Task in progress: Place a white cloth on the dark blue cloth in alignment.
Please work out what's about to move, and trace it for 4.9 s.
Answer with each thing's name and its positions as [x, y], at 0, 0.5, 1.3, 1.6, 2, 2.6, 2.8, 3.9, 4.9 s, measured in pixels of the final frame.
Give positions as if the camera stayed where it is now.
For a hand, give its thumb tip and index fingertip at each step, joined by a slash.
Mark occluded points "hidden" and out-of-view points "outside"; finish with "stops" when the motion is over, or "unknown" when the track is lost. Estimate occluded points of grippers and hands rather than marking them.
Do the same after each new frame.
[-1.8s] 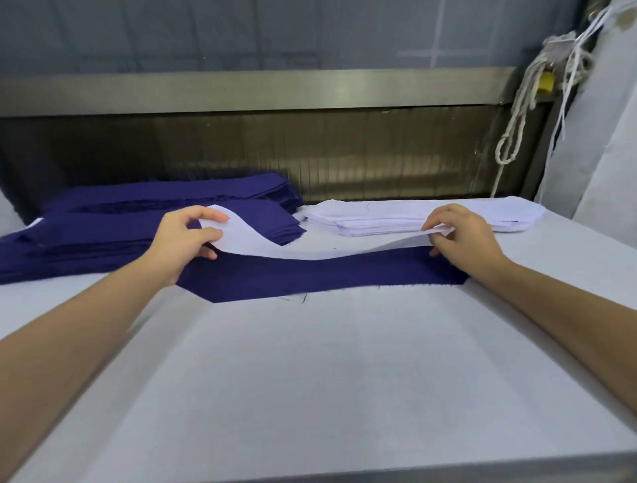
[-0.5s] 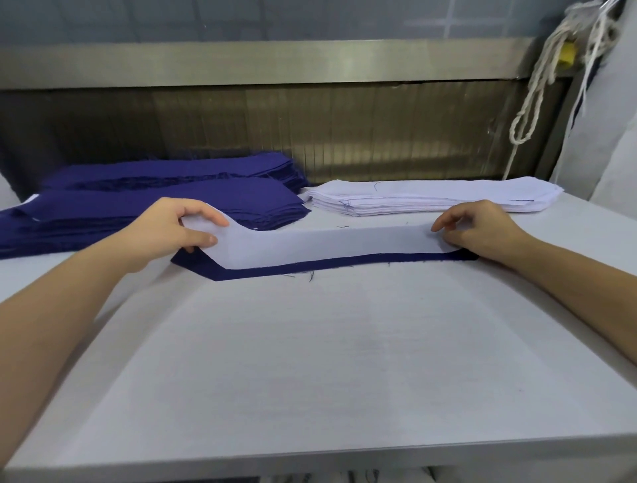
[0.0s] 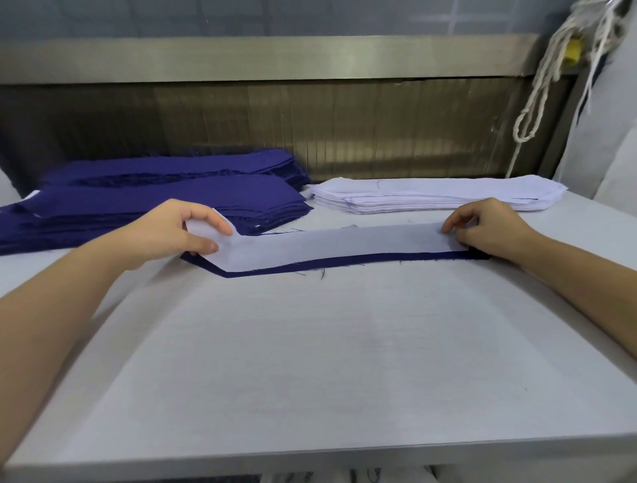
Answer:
left hand: [220, 246]/[233, 232] [223, 250]/[234, 238] [230, 254]/[240, 240] [228, 254]/[236, 243] [226, 253]/[236, 242] [226, 254]/[235, 243] [224, 253]/[234, 242] [212, 242]/[224, 242] [280, 193]/[291, 193]
right hand: [462, 231]/[443, 233] [473, 230]/[448, 228] [474, 229]/[448, 231] [468, 223]/[450, 230] [465, 226]/[455, 235] [465, 230]/[460, 235] [465, 237]/[463, 237] [476, 223]/[471, 225] [364, 184]/[356, 191]

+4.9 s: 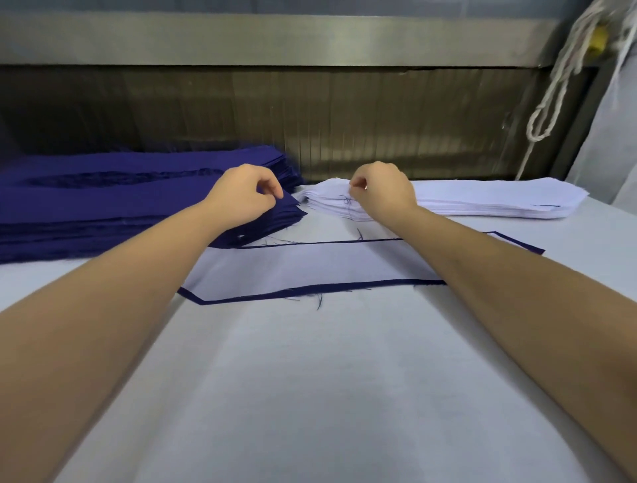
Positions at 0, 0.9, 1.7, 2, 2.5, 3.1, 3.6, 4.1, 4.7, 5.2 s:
white cloth strip: [446, 191] [446, 189] [423, 193] [407, 194] [378, 191] [332, 223] [332, 258] [331, 253] [334, 258] [336, 260]
left hand: [268, 196]/[281, 196] [275, 133]/[298, 150] [271, 168]/[283, 180] [249, 170]/[254, 159] [215, 180]/[226, 169] [190, 209]/[192, 195] [195, 234]/[205, 221] [198, 235]/[204, 213] [199, 250]/[212, 235] [204, 257]/[214, 247]
right hand: [364, 187]/[355, 194] [326, 153]/[320, 160] [310, 183]/[310, 181] [344, 200]/[328, 184] [431, 197]/[419, 190] [461, 212]/[441, 213] [470, 217]/[448, 219] [486, 221]/[460, 225] [486, 232]/[460, 233] [485, 237]/[461, 239]

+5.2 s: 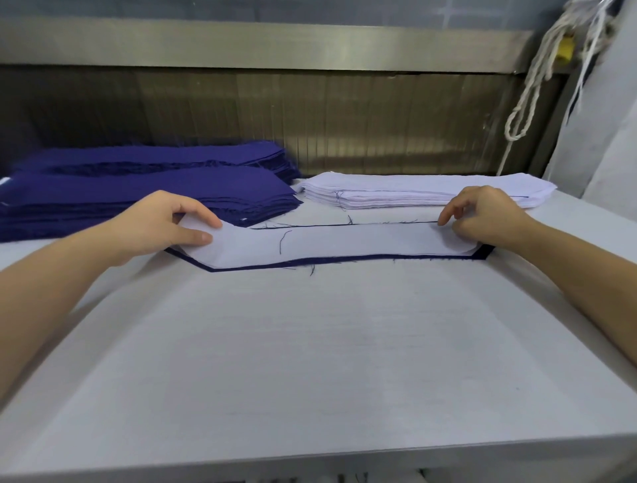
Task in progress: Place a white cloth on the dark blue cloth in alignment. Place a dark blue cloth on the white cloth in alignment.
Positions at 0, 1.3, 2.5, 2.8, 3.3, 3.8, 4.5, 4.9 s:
dark blue cloth strip: [154, 154] [154, 154] [154, 154] [145, 152] [149, 140] [173, 148] [262, 189] [278, 205]
left hand: [212, 236]/[221, 226] [210, 234]/[218, 231] [205, 168]/[201, 154] [204, 167]/[201, 152] [203, 157]/[210, 141] [194, 158]/[205, 149] [237, 206]/[258, 178] [215, 177]/[215, 190]
right hand: [460, 222]/[439, 224] [435, 217]/[427, 222] [247, 151]/[240, 150] [249, 148]/[245, 150] [233, 121]/[231, 122] [312, 135]/[304, 133] [429, 178]/[428, 192] [428, 205]/[426, 194]

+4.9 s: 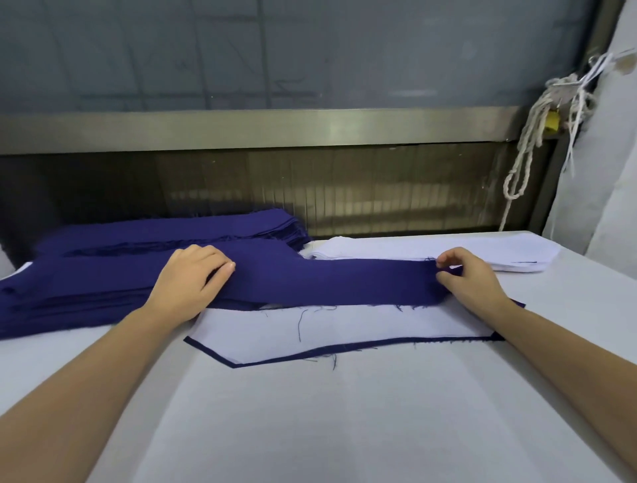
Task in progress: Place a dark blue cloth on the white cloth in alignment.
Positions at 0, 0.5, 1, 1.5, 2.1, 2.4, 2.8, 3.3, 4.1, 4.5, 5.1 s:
dark blue cloth strip: [294, 281] [294, 281] [295, 282] [298, 282] [309, 275] [314, 271] [333, 276] [345, 319] [353, 322] stops
left hand: [233, 260]/[231, 268] [231, 265]/[224, 249] [232, 269]/[242, 261] [246, 264]/[245, 243] [231, 251]/[220, 249] [223, 246]/[218, 249] [226, 250]/[227, 253] [223, 306]/[222, 306] [228, 310]/[231, 313] [226, 325]/[228, 315] [239, 333]/[243, 309]
right hand: [440, 274]/[437, 263] [439, 286]/[428, 273] [441, 285]/[426, 275] [444, 282]/[425, 274] [457, 271]/[440, 263] [461, 268]/[445, 261] [473, 262]/[464, 263] [475, 287]/[463, 294] [488, 281]/[481, 290] [488, 286]/[478, 287] [465, 292]/[480, 293]

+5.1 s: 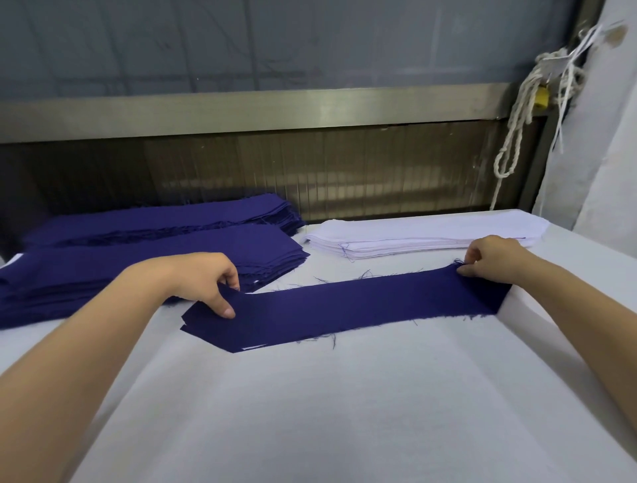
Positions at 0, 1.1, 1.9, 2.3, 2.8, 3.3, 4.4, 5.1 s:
dark blue cloth strip: [348, 305] [319, 271] [202, 243] [158, 242] [152, 246] [149, 248] [141, 249] [156, 250]
dark blue cloth strip: [163, 216] [163, 216] [163, 216] [163, 216] [163, 216] [163, 216] [163, 216] [147, 217]
left hand: [235, 315]/[239, 293] [201, 249]/[209, 237] [89, 226]/[98, 221] [43, 242]/[53, 226] [32, 227]/[37, 225] [49, 259]/[33, 262] [84, 251]/[40, 217] [152, 231]/[162, 225]
right hand: [456, 269]/[470, 269] [448, 251]/[443, 241] [334, 219]/[331, 216] [288, 214]/[289, 208] [279, 222]/[289, 213] [278, 232]/[284, 218] [258, 217]/[251, 203] [246, 205]/[240, 203]

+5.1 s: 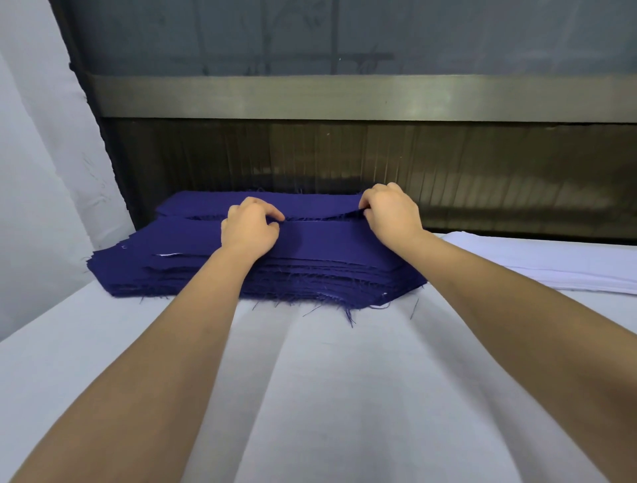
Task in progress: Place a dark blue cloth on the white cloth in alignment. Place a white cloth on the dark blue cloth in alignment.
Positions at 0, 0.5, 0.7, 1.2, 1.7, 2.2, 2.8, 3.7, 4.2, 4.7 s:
dark blue cloth strip: [271, 203] [265, 196] [270, 194] [319, 209] [396, 249] [451, 292] [477, 311] [514, 335] [532, 339] [534, 338]
left hand: [272, 218]/[281, 213] [282, 225]/[290, 212] [288, 225]/[291, 200] [296, 217]/[314, 216] [355, 266]/[383, 262] [406, 308]/[420, 299] [424, 311]/[448, 290] [454, 341]/[445, 311] [469, 303]/[466, 299] [474, 308]/[481, 300]
right hand: [370, 202]/[361, 199] [363, 182]/[360, 183] [363, 182]/[360, 182] [446, 232]/[448, 235] [543, 289]/[541, 290] [585, 277]/[617, 305] [547, 307]/[520, 287] [545, 309]/[541, 277] [474, 256]/[469, 240] [478, 252]/[481, 265]

